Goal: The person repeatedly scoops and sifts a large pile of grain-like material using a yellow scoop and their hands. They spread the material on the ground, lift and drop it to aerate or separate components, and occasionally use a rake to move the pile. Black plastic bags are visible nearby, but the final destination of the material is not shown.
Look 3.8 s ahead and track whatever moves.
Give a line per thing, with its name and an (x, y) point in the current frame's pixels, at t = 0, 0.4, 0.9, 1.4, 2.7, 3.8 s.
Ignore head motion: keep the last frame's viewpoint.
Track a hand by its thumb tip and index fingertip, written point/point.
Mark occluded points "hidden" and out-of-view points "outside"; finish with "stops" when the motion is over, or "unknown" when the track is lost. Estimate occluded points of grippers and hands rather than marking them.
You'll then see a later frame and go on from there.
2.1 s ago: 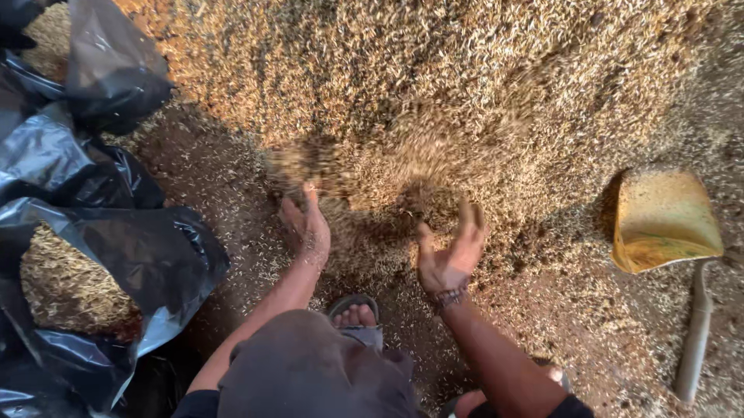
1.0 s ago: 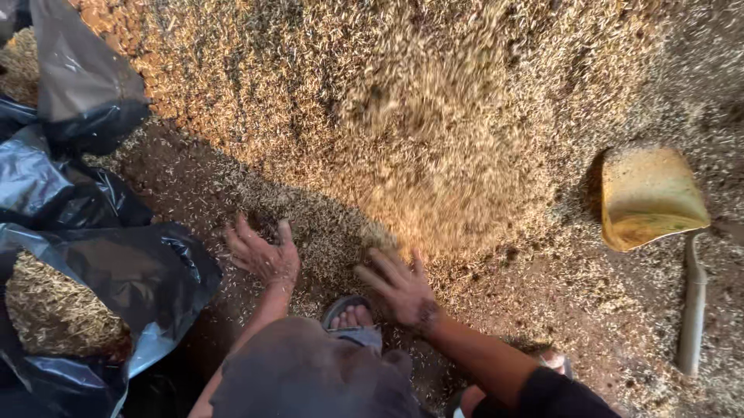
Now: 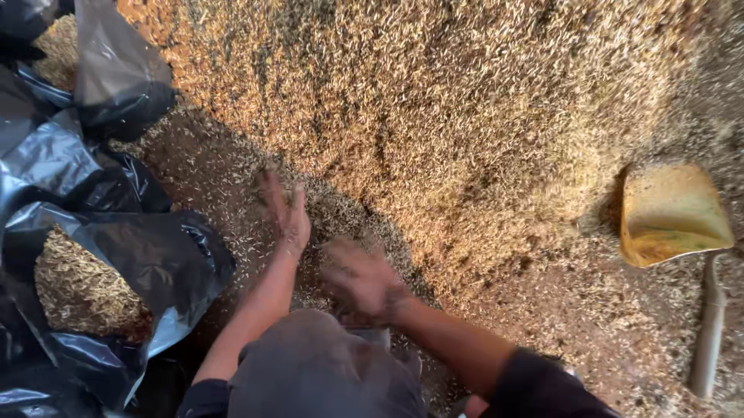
pile of rice husk and soil mix: (430, 122) (429, 121) (432, 94) (432, 76) (441, 92) (504, 71)
left hand: (294, 183)/(264, 169) (297, 186)/(293, 175) (384, 212)/(342, 182) (398, 200)/(354, 185) (381, 190)/(345, 183) outside
right hand: (348, 285)/(329, 264) (366, 236)/(344, 211) (550, 122)/(575, 82) (476, 198)/(480, 206) (553, 200)/(572, 201) unknown

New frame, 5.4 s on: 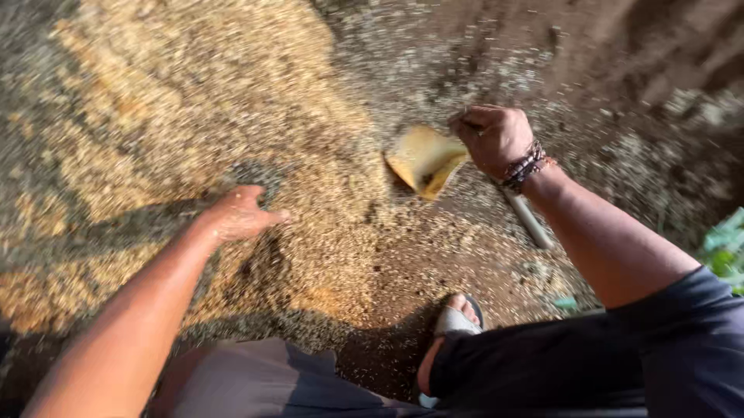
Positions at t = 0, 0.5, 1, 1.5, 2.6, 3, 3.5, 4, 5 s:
pile of rice husk and soil mix: (221, 151) (221, 151) (221, 151) (221, 151) (248, 176) (261, 187) (247, 151) (253, 168) (249, 163)
left hand: (288, 215)/(257, 187) (322, 229)/(308, 204) (308, 224)/(291, 195) (231, 215)/(201, 213) (219, 252)/(226, 254) (228, 260)/(250, 269) (178, 193)/(225, 192) (172, 249)/(169, 277) (251, 194)/(277, 206)
right hand: (456, 120)/(454, 117) outside outside (433, 192)/(431, 173) (342, 209)/(349, 214) (338, 199)/(345, 208) (300, 75)/(303, 82) (350, 149)/(366, 152) (316, 78)/(335, 73)

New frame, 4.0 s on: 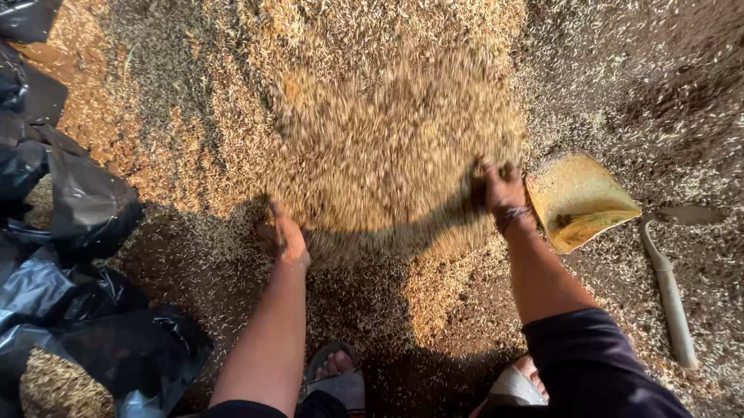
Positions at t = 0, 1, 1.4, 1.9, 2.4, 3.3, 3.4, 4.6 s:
pile of rice husk and soil mix: (378, 139) (379, 136) (369, 132) (392, 135) (403, 126) (385, 143) (389, 147) (380, 113)
left hand: (281, 196)/(269, 216) (368, 168)/(385, 183) (325, 198)/(302, 223) (340, 206)/(341, 215) (366, 147)/(375, 155) (330, 182)/(329, 193) (338, 177)/(357, 168) (317, 185)/(315, 205)
right hand: (487, 150)/(500, 156) (491, 63)/(511, 59) (449, 157)/(452, 136) (487, 204)/(472, 207) (539, 36)/(514, 42) (467, 192)/(458, 195) (457, 179)/(447, 181) (494, 122)/(510, 130)

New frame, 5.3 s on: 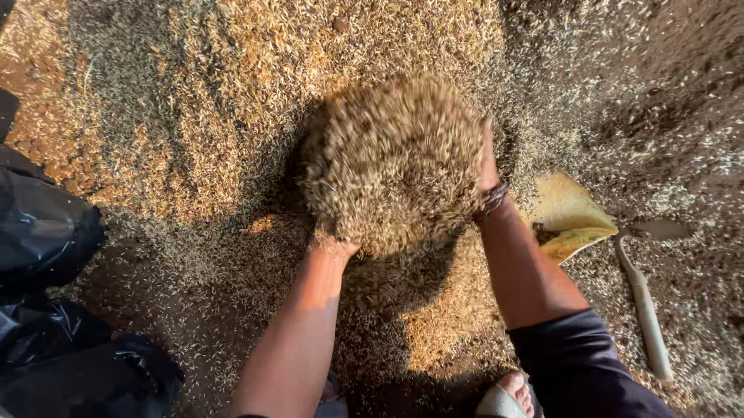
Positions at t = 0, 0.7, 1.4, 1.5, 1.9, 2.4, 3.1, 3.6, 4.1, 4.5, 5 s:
pile of rice husk and soil mix: (384, 145) (372, 152) (390, 165) (390, 151) (374, 128) (368, 140) (399, 135) (379, 157) (370, 169) (372, 117) (365, 138)
left hand: (329, 171)/(346, 179) (304, 206)/(299, 211) (341, 184)/(347, 190) (339, 160)/(345, 164) (303, 133)/(285, 126) (298, 207)/(297, 219) (342, 92)/(364, 97) (302, 245)/(261, 264) (338, 239)/(338, 229) (283, 62)/(277, 52) (285, 202)/(291, 214)
right hand: (492, 112)/(475, 93) (488, 253)/(476, 258) (470, 171)/(441, 169) (485, 139)/(453, 137) (530, 65)/(516, 72) (478, 163)/(479, 177) (499, 92)/(471, 92) (488, 262)/(502, 254) (446, 232)/(436, 238) (466, 67)/(434, 69) (486, 139)/(490, 141)

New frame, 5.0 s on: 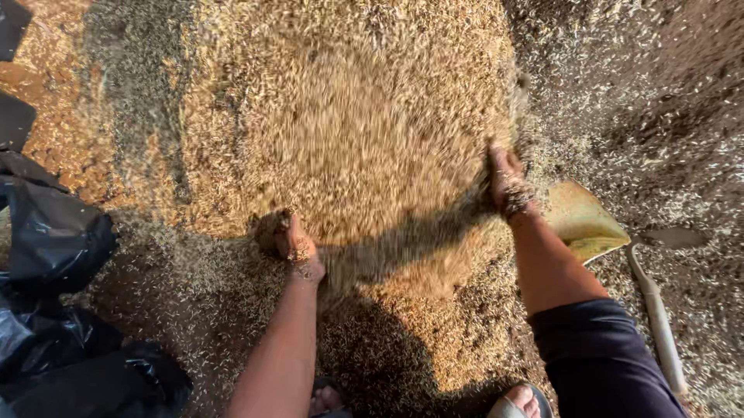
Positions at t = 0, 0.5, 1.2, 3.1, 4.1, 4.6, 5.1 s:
pile of rice husk and soil mix: (372, 145) (379, 160) (369, 182) (357, 157) (351, 117) (338, 111) (328, 100)
left hand: (292, 209)/(298, 220) (349, 170)/(353, 184) (334, 278)/(300, 301) (296, 257)/(287, 280) (344, 202)/(294, 167) (326, 204)/(285, 180) (329, 227)/(287, 196)
right hand: (493, 145)/(498, 146) (452, 157)/(438, 155) (466, 321)/(472, 307) (418, 171)/(402, 164) (468, 99)/(476, 87) (473, 27)/(478, 37) (397, 77)/(401, 60)

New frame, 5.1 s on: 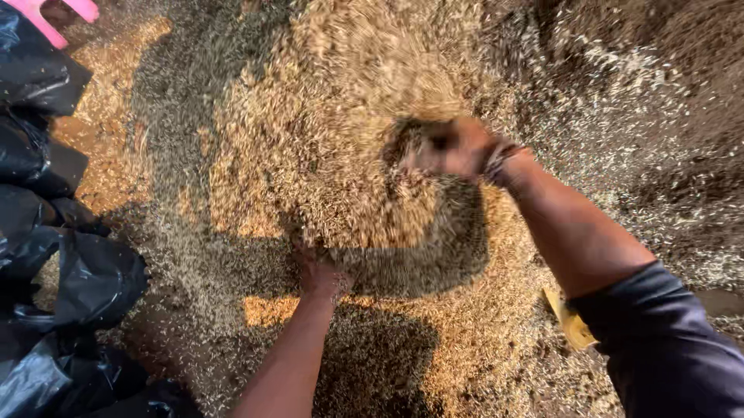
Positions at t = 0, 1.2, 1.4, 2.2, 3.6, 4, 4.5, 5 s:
pile of rice husk and soil mix: (349, 157) (331, 158) (343, 163) (340, 163) (365, 182) (377, 189) (384, 177) (354, 184)
right hand: (415, 144)/(420, 123) (405, 109)/(434, 80) (426, 138)/(445, 129) (438, 89)/(455, 88) (528, 143)/(528, 146) (496, 215)/(511, 196) (445, 236)/(478, 181) (408, 238)/(382, 208)

